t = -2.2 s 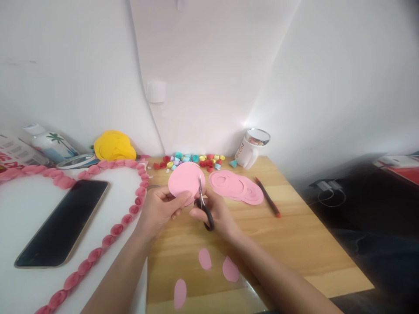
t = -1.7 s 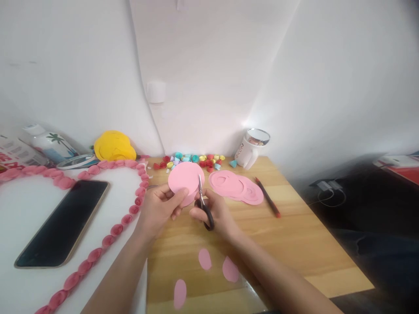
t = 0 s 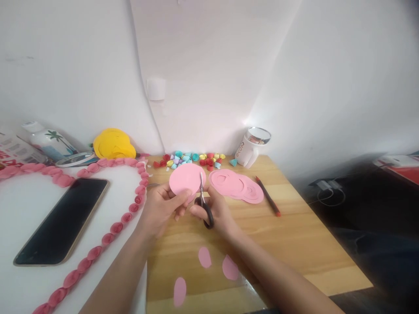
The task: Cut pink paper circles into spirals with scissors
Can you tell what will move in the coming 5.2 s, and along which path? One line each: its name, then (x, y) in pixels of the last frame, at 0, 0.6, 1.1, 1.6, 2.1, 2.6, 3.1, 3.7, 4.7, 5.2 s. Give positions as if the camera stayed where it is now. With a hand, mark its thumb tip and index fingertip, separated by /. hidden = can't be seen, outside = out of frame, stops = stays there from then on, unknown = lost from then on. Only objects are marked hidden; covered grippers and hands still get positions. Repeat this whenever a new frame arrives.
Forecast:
right hand: (190, 209)/(197, 196) (190, 211)/(196, 193) (191, 211)/(196, 198) (190, 212)/(197, 199) (188, 214)/(195, 196) (189, 214)/(196, 198) (189, 214)/(196, 200) (186, 214)/(193, 204) (188, 215)/(192, 204) (187, 218)/(191, 201)

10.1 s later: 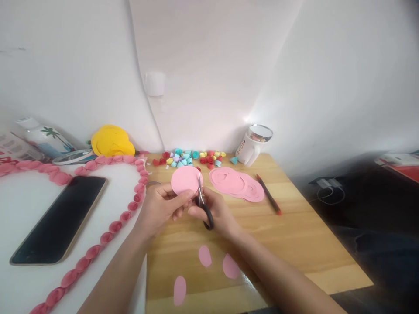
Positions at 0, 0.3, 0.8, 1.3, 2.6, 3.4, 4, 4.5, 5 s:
left hand: (192, 191)/(188, 202) (191, 191)/(187, 200) (188, 189)/(183, 201) (189, 191)/(185, 200) (191, 191)/(185, 201) (184, 187)/(179, 198) (192, 194)/(186, 204) (191, 192)/(186, 201) (188, 190)/(185, 198)

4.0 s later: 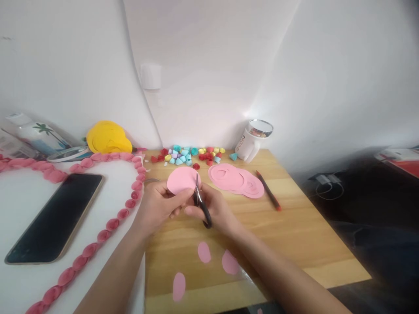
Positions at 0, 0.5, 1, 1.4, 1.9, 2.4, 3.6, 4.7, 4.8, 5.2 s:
left hand: (190, 191)/(183, 201) (189, 189)/(184, 198) (186, 187)/(182, 195) (186, 187)/(182, 198) (187, 188)/(180, 198) (184, 186)/(181, 192) (186, 187)/(183, 195) (187, 184)/(182, 199) (188, 185)/(182, 200) (189, 191)/(185, 201)

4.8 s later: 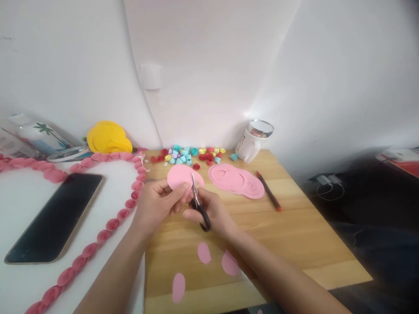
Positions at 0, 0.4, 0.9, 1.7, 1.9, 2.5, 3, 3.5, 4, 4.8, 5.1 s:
right hand: (182, 218)/(188, 205) (183, 218)/(189, 201) (184, 212)/(191, 201) (184, 215)/(190, 203) (184, 212)/(191, 202) (185, 210)/(190, 201) (186, 211)/(191, 202) (186, 212)/(189, 199) (187, 210)/(191, 199) (184, 218)/(191, 204) (186, 214)/(193, 201)

